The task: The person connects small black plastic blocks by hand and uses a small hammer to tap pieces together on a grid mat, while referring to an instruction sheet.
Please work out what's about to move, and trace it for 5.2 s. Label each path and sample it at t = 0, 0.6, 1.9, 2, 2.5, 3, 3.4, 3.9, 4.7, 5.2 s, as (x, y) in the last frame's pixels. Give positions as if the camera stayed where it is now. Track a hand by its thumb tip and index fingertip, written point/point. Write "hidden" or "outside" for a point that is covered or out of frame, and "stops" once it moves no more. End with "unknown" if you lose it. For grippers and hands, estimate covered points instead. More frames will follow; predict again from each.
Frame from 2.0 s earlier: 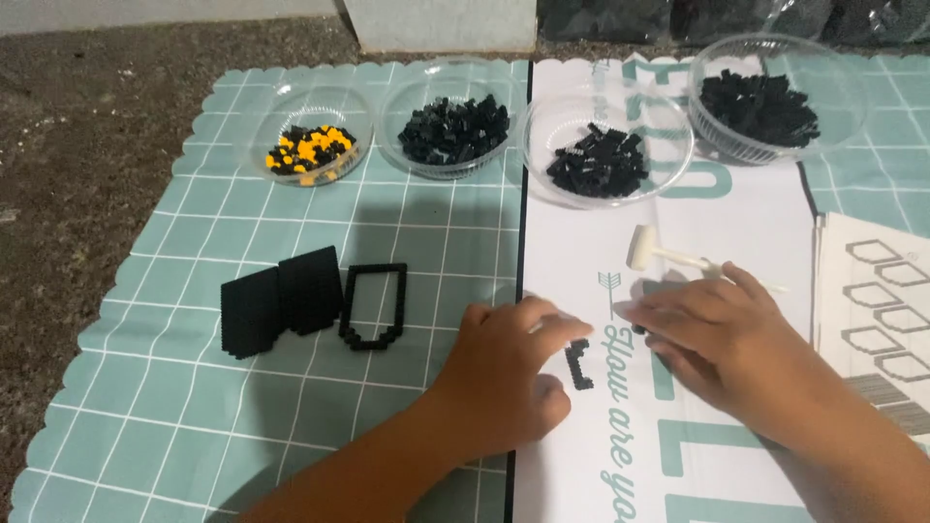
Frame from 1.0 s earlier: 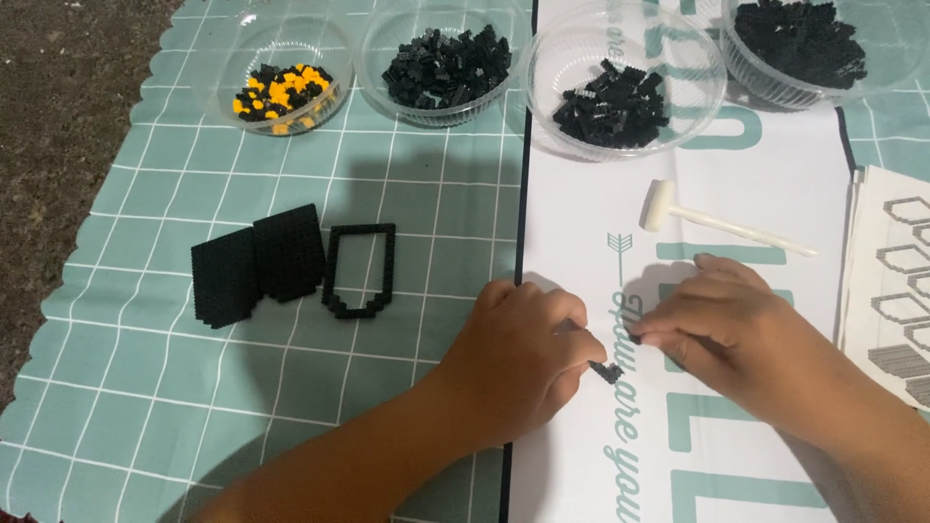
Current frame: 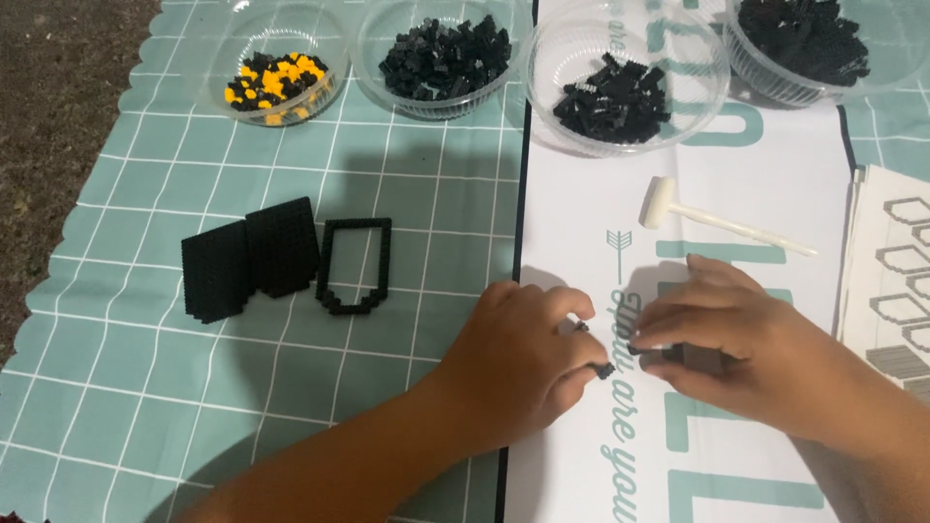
small white hammer: (703, 216) (703, 216) (703, 216) (703, 216) (703, 216) (703, 216) (703, 216) (704, 220) (668, 305) (672, 294)
curved black block assembly: (597, 365) (597, 360) (596, 363) (596, 363) (597, 365) (597, 364) (596, 364) (593, 357) (578, 341) (582, 338)
small black block piece: (636, 349) (633, 370) (608, 364) (608, 364) (609, 366) (608, 365) (607, 363) (616, 359) (603, 326) (603, 324)
left hand: (584, 371)/(595, 365) (576, 354)/(594, 360) (576, 355)/(594, 361) (578, 354)/(594, 361) (576, 354)/(595, 362) (580, 354)/(595, 361) (581, 353)/(595, 361) (576, 361)/(574, 339) (578, 361)/(561, 342) (579, 363)/(561, 324)
right hand: (653, 376)/(636, 354) (651, 382)/(643, 375) (637, 393)/(616, 373) (639, 393)/(614, 374) (637, 384)/(620, 376) (634, 390)/(615, 376) (631, 390)/(616, 375) (773, 249)/(767, 222) (730, 286)/(727, 277) (731, 276)/(731, 258)

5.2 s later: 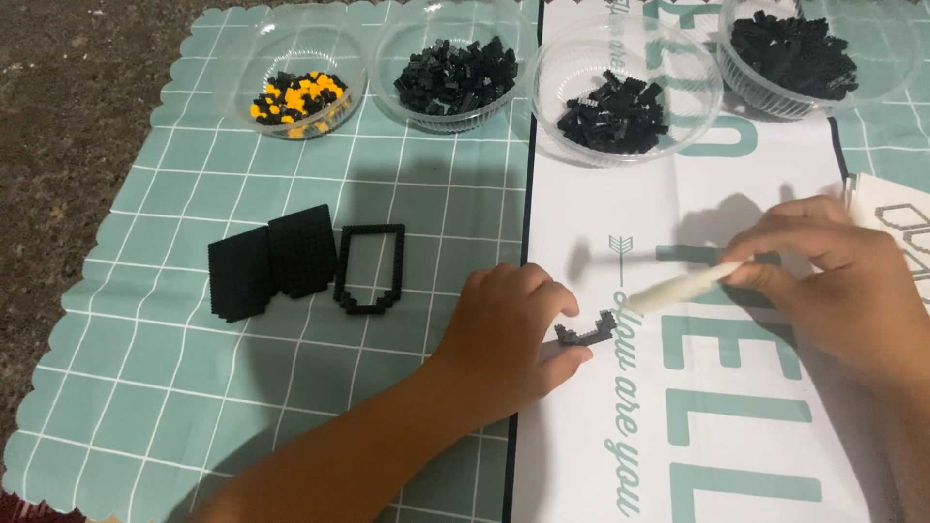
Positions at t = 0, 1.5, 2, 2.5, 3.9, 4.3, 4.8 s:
small white hammer: (671, 292) (672, 227) stops
curved black block assembly: (586, 334) (629, 381) (595, 334) (595, 350) stops
small black block piece: (606, 321) (670, 378) (698, 345) (674, 336) (672, 339) (664, 335) (653, 343)
left hand: (583, 358)/(566, 321) (597, 368)/(601, 355) (567, 328)/(570, 315) (578, 335)/(581, 335) (616, 366)/(617, 348) (614, 368)/(617, 353) (612, 366)/(622, 345)
right hand: (728, 275)/(727, 258) (669, 399)/(663, 367) (705, 371)/(717, 359) (681, 362)/(667, 327) (679, 359)/(666, 326) (673, 348)/(646, 315) (659, 353)/(631, 325)

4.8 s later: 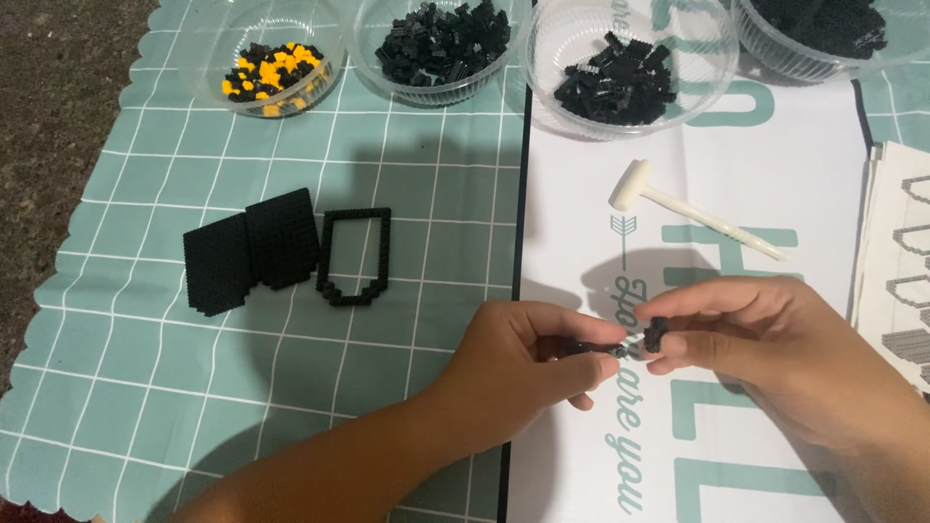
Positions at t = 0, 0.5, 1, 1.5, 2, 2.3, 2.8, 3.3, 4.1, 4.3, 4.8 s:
curved black block assembly: (593, 347) (593, 350) (597, 349) (596, 349) (597, 350) (597, 351) (600, 358) (594, 350) (595, 353) (595, 354) (606, 367)
small black block piece: (655, 334) (647, 342) (640, 345) (638, 343) (637, 341) (638, 342) (647, 344) (644, 341) (645, 344) (648, 345) (666, 357)
left hand: (610, 362)/(622, 339) (613, 366)/(623, 333) (619, 368)/(621, 322) (617, 365)/(621, 322) (619, 365)/(624, 324) (613, 365)/(619, 326) (618, 370)/(622, 332) (617, 365)/(619, 329) (617, 370)/(619, 322) (620, 375)/(619, 324) (623, 384)/(629, 328)
right hand: (662, 345)/(632, 314) (655, 354)/(626, 318) (650, 354)/(621, 313) (648, 351)/(620, 317) (642, 351)/(617, 325) (644, 352)/(620, 326) (648, 356)/(626, 325) (650, 353)/(628, 320) (657, 355)/(623, 321) (658, 355)/(624, 321) (679, 361)/(638, 336)

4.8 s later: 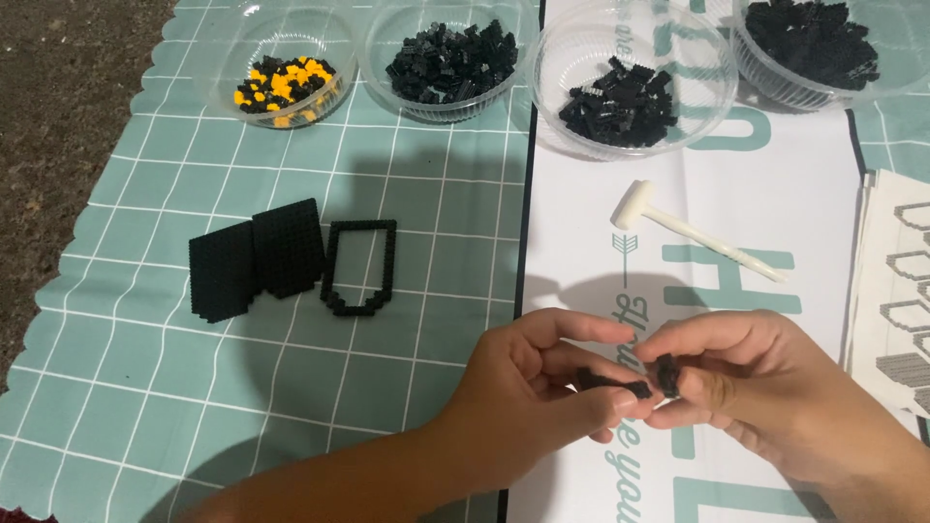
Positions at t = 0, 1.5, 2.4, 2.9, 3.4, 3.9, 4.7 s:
right hand: (680, 379)/(640, 353) (666, 375)/(639, 352) stops

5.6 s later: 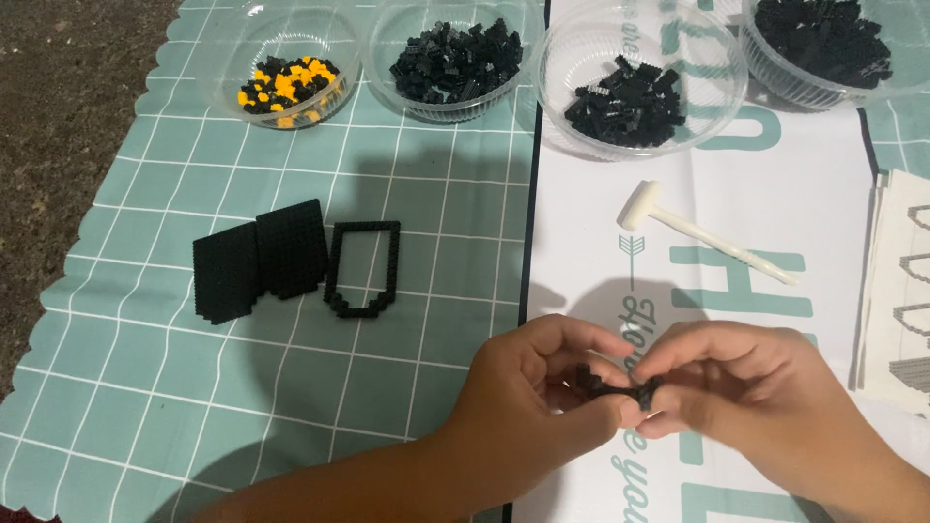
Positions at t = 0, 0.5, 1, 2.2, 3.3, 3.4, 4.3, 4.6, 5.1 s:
small black block piece: (648, 392) (651, 375) (652, 362) (636, 383) (638, 391) (638, 388) (640, 396) (637, 396) (628, 366)
left hand: (630, 407)/(632, 361) (602, 376)/(619, 356) (616, 382)/(613, 358) (623, 391)/(617, 386) (630, 402)/(623, 391) (624, 394)/(613, 386) (627, 398)/(616, 400) (625, 395)/(621, 402) (608, 366)/(605, 369)
right hand: (655, 398)/(632, 377) (664, 378)/(638, 361) (663, 367)/(642, 351) (653, 398)/(640, 375) (653, 407)/(643, 380) (651, 404)/(638, 381) (653, 417)/(644, 389) (646, 415)/(642, 385) (640, 387)/(630, 371)

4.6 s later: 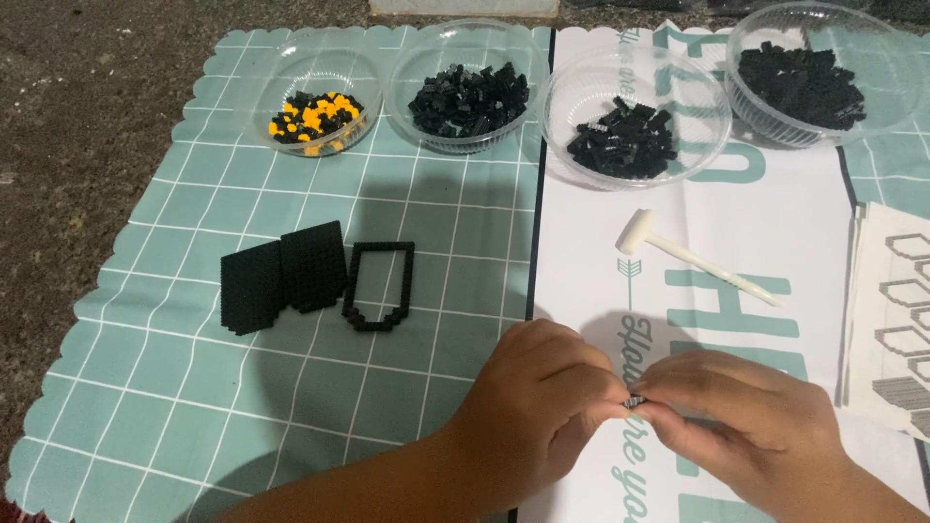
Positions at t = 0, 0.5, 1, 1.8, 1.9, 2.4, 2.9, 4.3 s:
small black block piece: (634, 401) (626, 377) (630, 386) (626, 385) (629, 387) (623, 387) (588, 328) (646, 397)
small black block: hidden hidden hidden hidden hidden hidden (632, 403) (654, 362)
left hand: (622, 397)/(618, 405) (607, 375)/(605, 379) (610, 386)/(609, 393) (608, 380)/(607, 391) (611, 384)/(610, 391) (610, 381)/(615, 393) (578, 332)/(584, 342) (634, 415)/(636, 397)
right hand: (642, 421)/(638, 392) (638, 399)/(628, 383) (631, 398)/(620, 407) (634, 398)/(617, 408) (635, 398)/(638, 421) (629, 397)/(614, 407) (643, 423)/(629, 423) (648, 424)/(663, 397)

